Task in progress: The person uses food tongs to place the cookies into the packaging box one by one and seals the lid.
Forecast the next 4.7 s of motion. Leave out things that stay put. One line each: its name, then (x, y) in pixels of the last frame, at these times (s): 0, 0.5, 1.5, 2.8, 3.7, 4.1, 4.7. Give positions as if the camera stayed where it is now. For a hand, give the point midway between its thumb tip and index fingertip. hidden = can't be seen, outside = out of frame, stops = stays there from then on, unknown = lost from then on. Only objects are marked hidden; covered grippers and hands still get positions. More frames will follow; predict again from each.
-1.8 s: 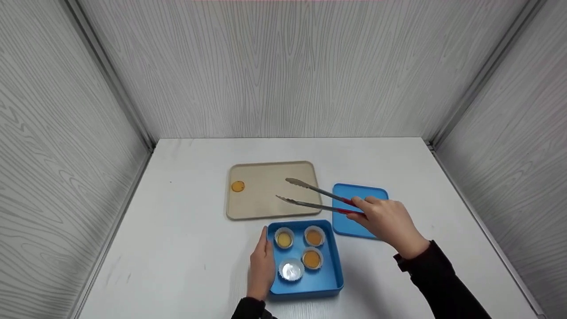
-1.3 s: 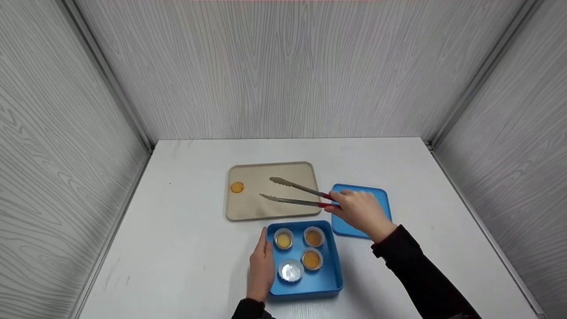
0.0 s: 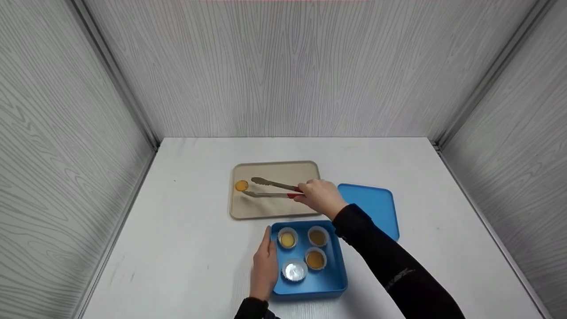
metal tongs with red handles: (289, 191) (282, 190) (284, 192) (318, 199) (340, 216) (347, 228) (353, 241)
round golden cookie: (241, 185) (241, 185) (244, 187) (269, 182) (285, 190) (290, 202) (294, 215)
right hand: (293, 192) (287, 191) (288, 193) (325, 201) (351, 220) (358, 232) (367, 245)

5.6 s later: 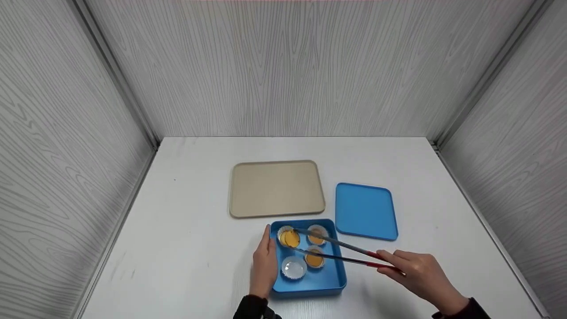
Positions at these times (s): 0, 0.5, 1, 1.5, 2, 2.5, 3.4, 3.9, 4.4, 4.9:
metal tongs with red handles: (357, 255) (357, 263) (357, 270) (356, 270) (356, 271) (363, 263) (383, 224) (389, 214) (395, 208) (400, 204)
round golden cookie: (292, 238) (290, 252) (288, 264) stops
right hand: (371, 259) (372, 264) (369, 270) (367, 271) (367, 270) (378, 263) (397, 235) (400, 226) (404, 222) (407, 220)

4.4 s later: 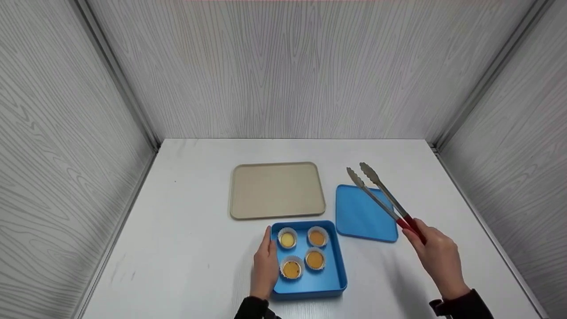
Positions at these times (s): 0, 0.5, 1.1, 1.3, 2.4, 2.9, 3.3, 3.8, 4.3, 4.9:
metal tongs with red handles: (395, 210) (403, 206) (416, 206) (418, 205) (419, 212) (414, 217) (416, 219) (430, 220) stops
right hand: (404, 223) (408, 222) (414, 222) (417, 223) (415, 226) (410, 233) (408, 236) (395, 219) (368, 231) (368, 238)

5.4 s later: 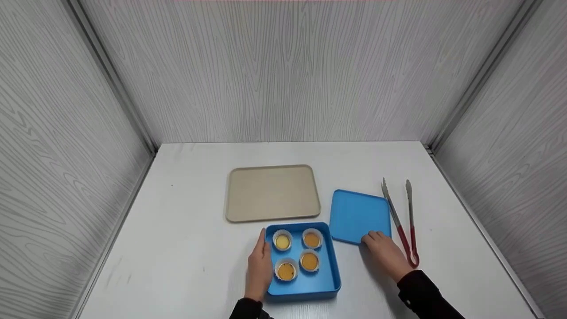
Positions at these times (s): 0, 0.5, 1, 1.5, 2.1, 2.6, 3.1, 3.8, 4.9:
blue square box lid: (361, 218) (361, 222) (362, 223) (364, 218) (368, 215) (361, 213) (351, 217) (334, 231) (331, 227)
left hand: (263, 230) (263, 230) (263, 230) (263, 230) (263, 230) (261, 230) (268, 218) (294, 226) (285, 226)
right hand: (362, 240) (364, 244) (364, 243) (368, 227) (378, 214) (374, 209) (366, 212) (348, 222) (361, 211)

